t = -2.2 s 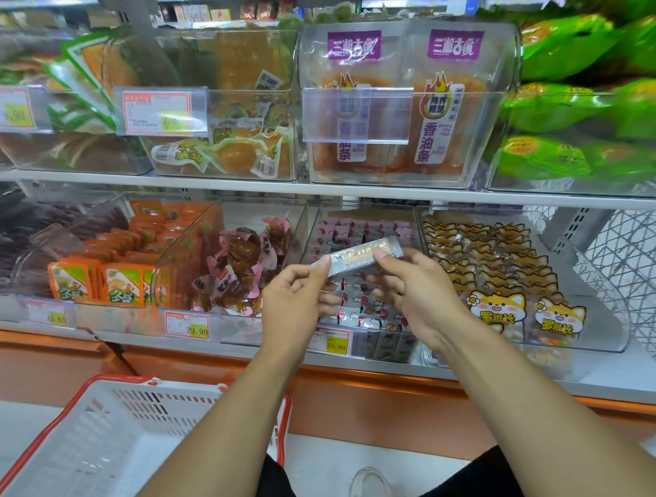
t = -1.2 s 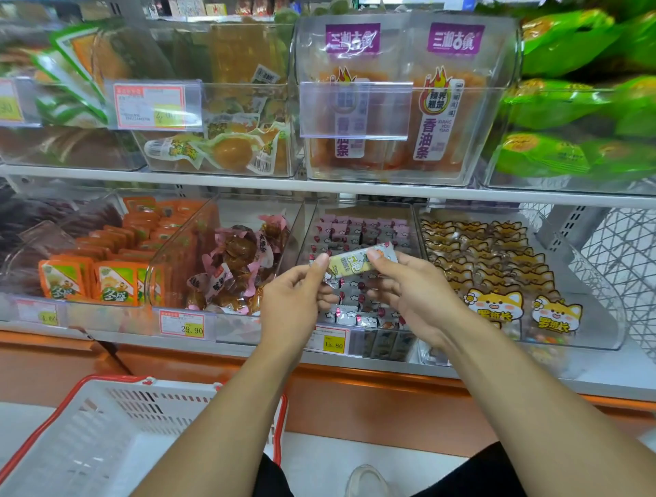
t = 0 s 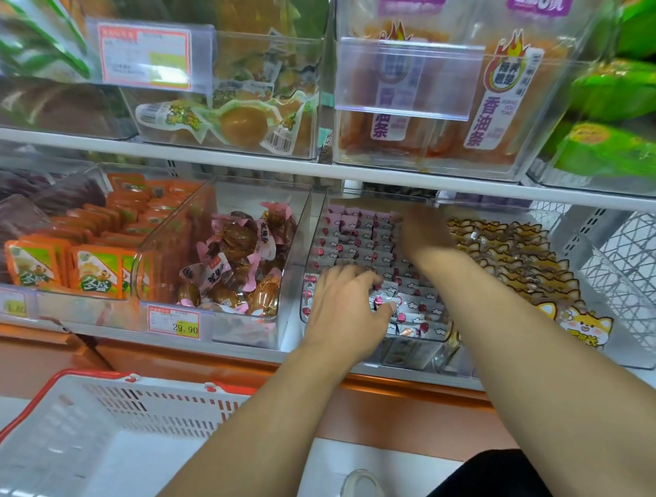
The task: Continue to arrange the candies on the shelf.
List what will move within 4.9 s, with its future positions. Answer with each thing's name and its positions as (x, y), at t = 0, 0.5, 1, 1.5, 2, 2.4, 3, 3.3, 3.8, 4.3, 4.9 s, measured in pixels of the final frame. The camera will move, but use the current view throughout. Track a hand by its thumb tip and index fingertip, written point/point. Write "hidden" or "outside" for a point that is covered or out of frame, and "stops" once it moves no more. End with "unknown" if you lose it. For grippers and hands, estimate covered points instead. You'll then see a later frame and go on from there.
white wrapped candy bar: hidden hidden (429, 220) (390, 265) (368, 263) (366, 274) (374, 272) (370, 264) (368, 266) (427, 216) (411, 222)
left hand: (392, 299)/(380, 273) (395, 300)/(382, 277) (378, 268)/(374, 255) (342, 255)/(345, 260) (318, 262)/(325, 267) (313, 267)/(318, 270) (368, 276)/(354, 257) (346, 251)/(344, 263) (345, 261)/(346, 264) (389, 280)/(390, 275) (395, 288)/(388, 277)
right hand: (412, 225)/(401, 223) (413, 230)/(409, 236) (460, 216)/(460, 208) (432, 274)/(420, 265) (414, 270)/(405, 263) (379, 288)/(378, 256) (401, 249)/(385, 270) (390, 262)/(392, 239) (387, 269)/(394, 255) (430, 223)/(424, 214) (414, 226)/(416, 208)

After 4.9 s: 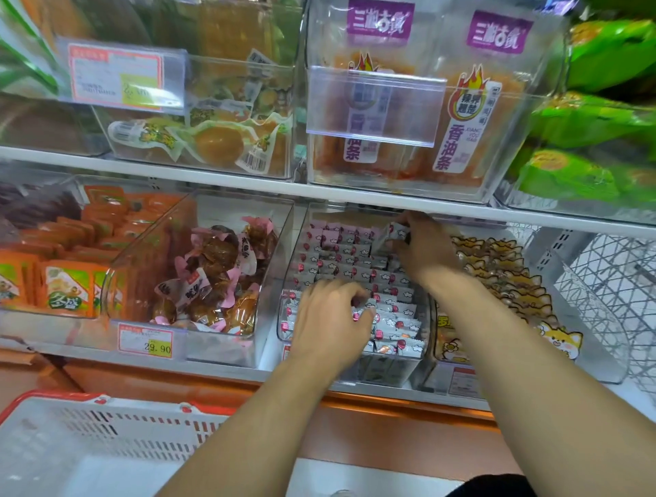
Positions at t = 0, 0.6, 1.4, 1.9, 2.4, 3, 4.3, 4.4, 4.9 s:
white wrapped candy bar: hidden hidden hidden (384, 267) (344, 283) (353, 286) (360, 289) (360, 288) (388, 269)
left hand: (373, 305)/(367, 293) (377, 312)/(370, 296) (374, 310)/(370, 295) (340, 280)/(334, 270) (303, 279)/(306, 287) (338, 298)/(328, 275) (334, 278)/(331, 297) (331, 277)/(331, 297) (346, 293)/(340, 287)
right hand: (393, 242)/(395, 224) (420, 236)/(414, 228) (417, 225)/(417, 224) (424, 261)/(420, 259) (385, 276)/(387, 269) (374, 271)/(369, 273) (391, 285)/(376, 278) (392, 283)/(376, 277) (399, 269)/(412, 258)

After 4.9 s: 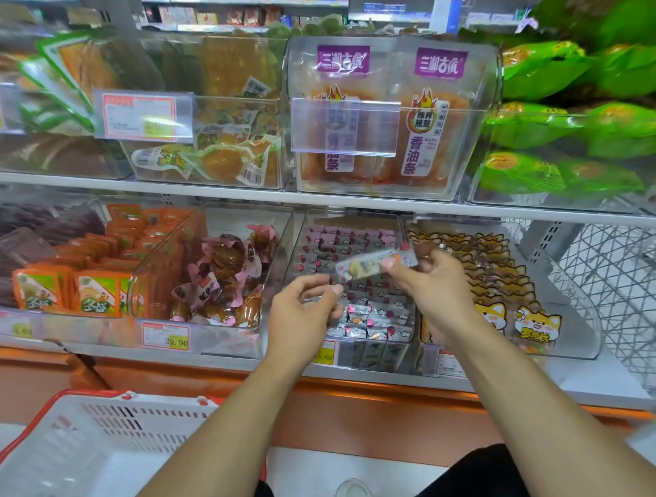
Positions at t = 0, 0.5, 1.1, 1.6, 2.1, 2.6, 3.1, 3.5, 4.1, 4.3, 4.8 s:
white wrapped candy bar: (375, 263) (396, 235) hidden hidden hidden hidden hidden hidden hidden hidden hidden
pink wrapped candy bar: hidden hidden hidden hidden (398, 226) (336, 271) (338, 272) (333, 270) (346, 273) (351, 277) (346, 276)
left hand: (338, 286)/(333, 281) (385, 296)/(377, 281) (385, 292)/(373, 277) (384, 295)/(373, 278) (374, 302)/(365, 282) (291, 269)/(298, 269) (293, 264)/(301, 267) (286, 267)/(293, 275) (319, 271)/(316, 270) (317, 261)/(317, 289) (331, 275)/(315, 262)
right hand: (384, 263)/(397, 253) (399, 238)/(394, 230) (396, 251)/(386, 244) (396, 234)/(393, 233) (423, 231)/(418, 230) (372, 271)/(365, 272) (376, 270)/(369, 272) (360, 274)/(372, 255) (362, 273)/(359, 266) (364, 280)/(367, 258) (365, 277)/(359, 269)

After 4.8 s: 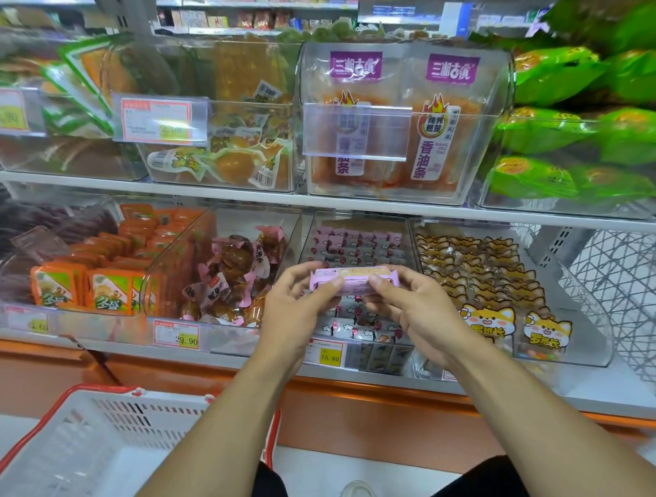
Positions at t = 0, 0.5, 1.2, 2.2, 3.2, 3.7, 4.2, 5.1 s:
pink wrapped candy bar: (354, 279) (349, 271) (348, 268) (403, 230) hidden hidden hidden hidden
white wrapped candy bar: hidden hidden hidden hidden hidden (381, 232) (343, 262) (351, 279)
left hand: (339, 277)/(323, 264) (330, 269)/(314, 276) (303, 263)/(310, 284) (382, 303)/(382, 293) (375, 297)/(373, 286) (365, 298)/(365, 286) (296, 267)/(295, 264) (302, 273)/(310, 281)
right hand: (373, 279)/(367, 271) (381, 264)/(379, 266) (390, 266)/(386, 264) (406, 233)/(412, 235) (390, 240)/(387, 243) (396, 224)/(390, 224) (384, 257)/(377, 252) (359, 288)/(368, 260)

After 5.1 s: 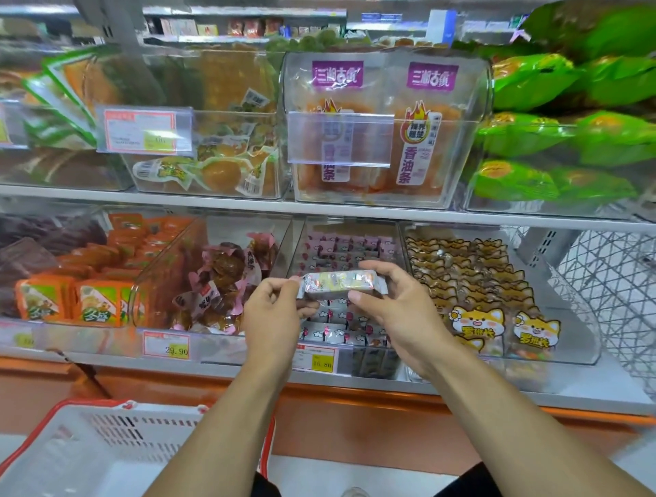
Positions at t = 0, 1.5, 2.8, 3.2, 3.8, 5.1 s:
white wrapped candy bar: (341, 284) (342, 282) (383, 232) hidden hidden hidden
white wrapped candy bar: hidden hidden hidden hidden (359, 234) (339, 282)
left hand: (292, 279)/(301, 287) (317, 272)/(320, 290) (358, 303)/(356, 292) (359, 307)/(355, 295) (354, 304)/(353, 292) (305, 280)/(303, 291)
right hand: (349, 293)/(357, 264) (372, 267)/(362, 270) (385, 240)/(381, 222) (380, 247)/(371, 251) (370, 223)/(366, 224) (379, 280)/(372, 281)

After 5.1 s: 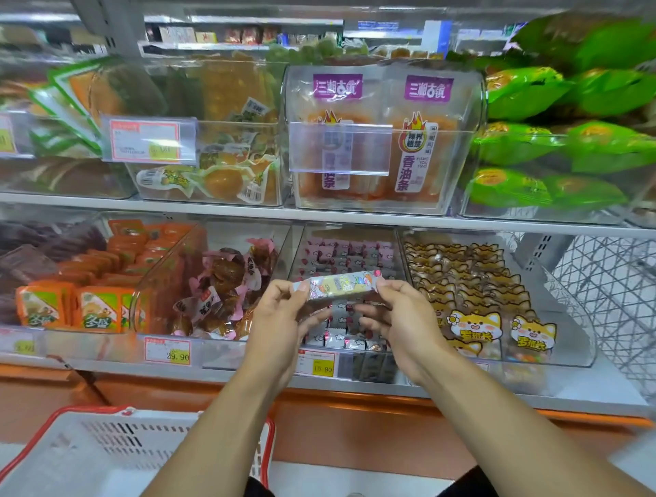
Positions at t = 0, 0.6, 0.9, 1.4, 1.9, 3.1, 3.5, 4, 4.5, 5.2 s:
white wrapped candy bar: (339, 287) (337, 296) (337, 294) (340, 294) (337, 288) (371, 255) (367, 236) hidden hidden hidden
left hand: (305, 285)/(303, 296) (298, 293)/(305, 288) (315, 294)/(314, 288) (325, 291)/(314, 276) (326, 290)/(320, 284) (323, 291)/(326, 282) (351, 310)/(347, 292) (346, 316)/(342, 297) (337, 300)/(338, 292) (287, 289)/(282, 282)
right hand: (378, 285)/(371, 286) (346, 299)/(353, 275) (346, 293)/(352, 278) (354, 289)/(352, 282) (362, 275)/(356, 277) (384, 257)/(398, 252) (369, 239)/(371, 233) (362, 252)/(350, 251) (350, 245)/(345, 248) (351, 272)/(349, 265)

